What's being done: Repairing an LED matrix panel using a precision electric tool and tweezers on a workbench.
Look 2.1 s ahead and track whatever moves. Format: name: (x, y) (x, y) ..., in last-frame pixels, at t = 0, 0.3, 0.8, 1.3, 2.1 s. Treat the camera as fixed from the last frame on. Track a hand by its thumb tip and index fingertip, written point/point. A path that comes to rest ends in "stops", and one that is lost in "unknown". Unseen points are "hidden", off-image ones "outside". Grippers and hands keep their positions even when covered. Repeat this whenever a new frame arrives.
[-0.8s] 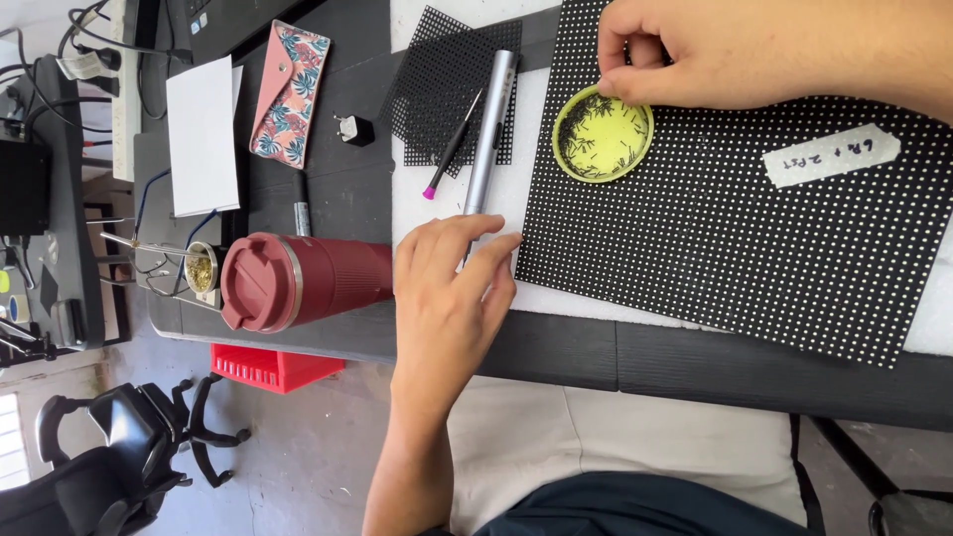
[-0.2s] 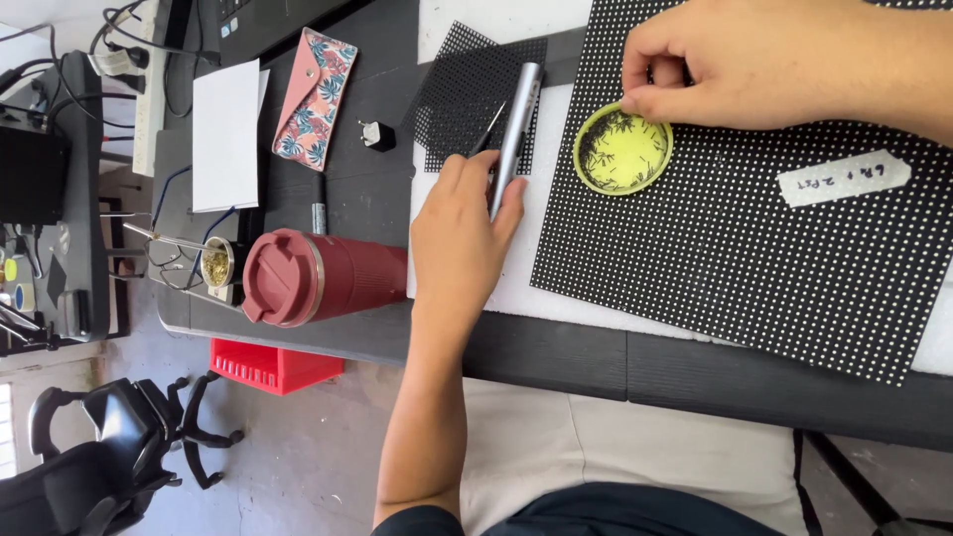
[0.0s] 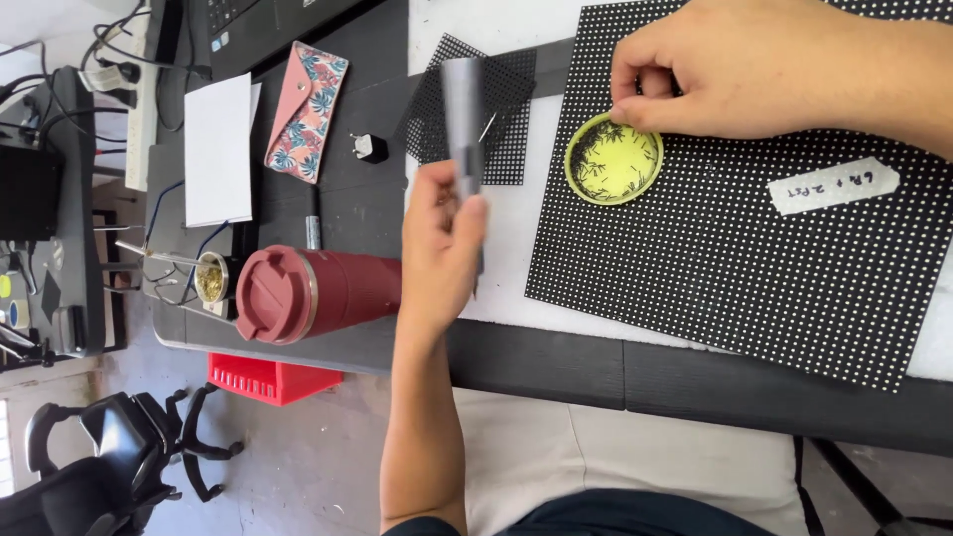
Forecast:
silver electric screwdriver: (468, 164) (395, 182) (409, 239) (423, 237) (433, 250)
left hand: (478, 200)/(471, 182) (401, 190)/(427, 179) (446, 267)/(453, 220) (468, 260)/(469, 218) (476, 267)/(475, 225)

